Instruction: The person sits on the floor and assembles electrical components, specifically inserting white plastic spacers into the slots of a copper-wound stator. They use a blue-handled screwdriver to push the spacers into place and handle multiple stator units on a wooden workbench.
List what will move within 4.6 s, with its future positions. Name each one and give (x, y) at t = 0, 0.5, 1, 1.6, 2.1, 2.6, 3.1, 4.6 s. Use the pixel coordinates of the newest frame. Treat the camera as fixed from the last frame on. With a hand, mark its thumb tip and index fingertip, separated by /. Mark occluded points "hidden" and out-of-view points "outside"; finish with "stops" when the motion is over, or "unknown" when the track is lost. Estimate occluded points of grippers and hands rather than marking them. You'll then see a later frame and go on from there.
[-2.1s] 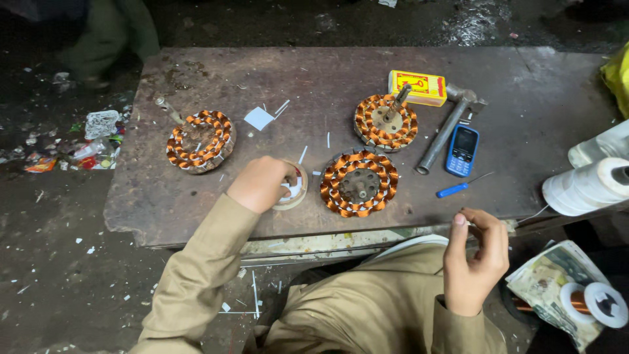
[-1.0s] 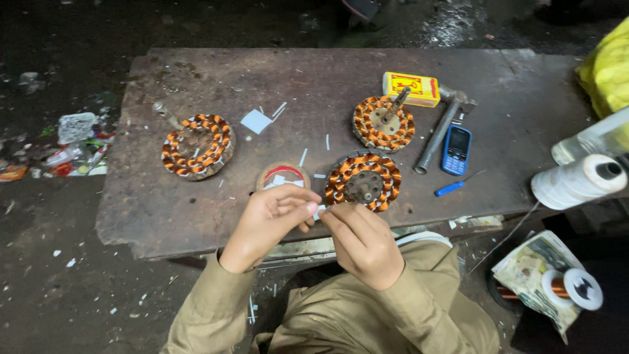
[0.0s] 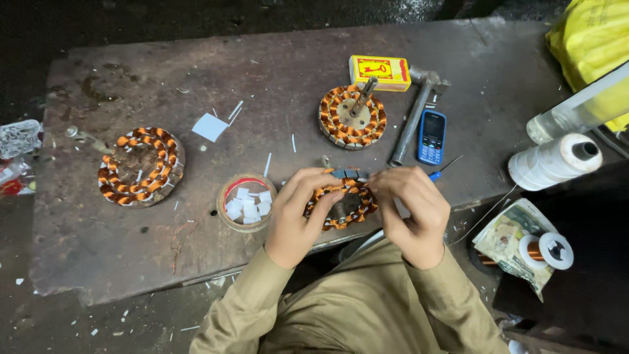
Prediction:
left hand: (336, 195)/(331, 181) (336, 212)/(337, 203) (339, 214)/(340, 205) (342, 218)/(350, 208) (342, 215)/(356, 203) (354, 207)/(350, 182) (355, 207)/(349, 184) (359, 209)/(353, 186)
right hand: (381, 190)/(377, 182) (374, 213)/(369, 202) (383, 226)/(373, 215) (384, 226)/(370, 209) (386, 230)/(368, 203) (384, 219)/(368, 206) (387, 216)/(367, 203) (392, 217)/(371, 204)

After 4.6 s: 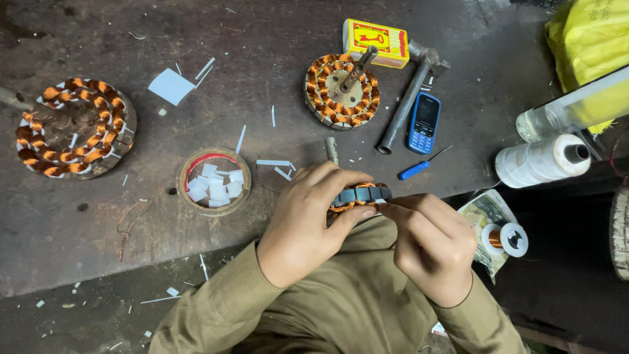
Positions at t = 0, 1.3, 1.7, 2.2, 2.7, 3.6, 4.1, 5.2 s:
white plastic spacer: (380, 203) (377, 204) (381, 197) hidden hidden hidden hidden (368, 161)
left hand: (371, 210)/(366, 181) (366, 205)/(364, 180) (365, 202)/(365, 179) (362, 206)/(369, 180) (370, 212)/(373, 181) (367, 211)/(348, 184) (332, 193)/(322, 176) (355, 212)/(347, 171)
right hand: (406, 222)/(386, 205) (396, 211)/(388, 202) (395, 221)/(382, 195) (395, 223)/(383, 197) (409, 225)/(386, 209) (389, 222)/(385, 207) (397, 204)/(393, 196) (372, 167)/(376, 157)

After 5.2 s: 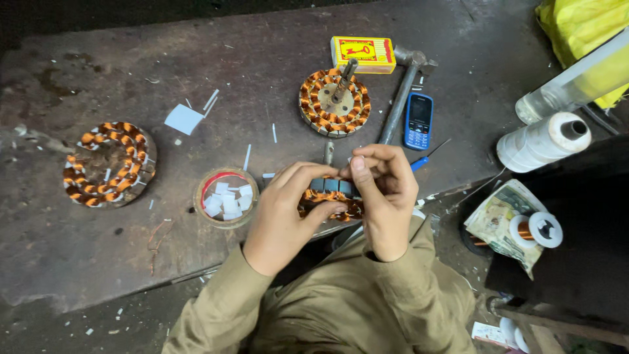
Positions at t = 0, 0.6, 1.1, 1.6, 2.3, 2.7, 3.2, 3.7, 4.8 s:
copper-wound stator: (331, 197) (333, 201) (346, 204) (349, 203) (350, 207) (345, 200) (341, 197) (342, 195) (342, 190)
white plastic spacer: (351, 160) (348, 160) hidden hidden hidden (358, 210) (354, 204) (351, 197) (358, 192)
left hand: (344, 206)/(331, 172) (356, 209)/(342, 187) (356, 213)/(353, 201) (356, 201)/(347, 188) (356, 215)/(345, 204) (346, 209)/(341, 199) (345, 206)/(339, 196) (343, 208)/(341, 194) (341, 203)/(347, 191)
right hand: (354, 165)/(358, 156) (354, 156)/(355, 153) (366, 157)/(367, 156) (363, 148)/(365, 148) (393, 222)/(393, 210) (379, 230)/(373, 213) (376, 224)/(365, 207) (376, 230)/(355, 201) (376, 224)/(362, 191)

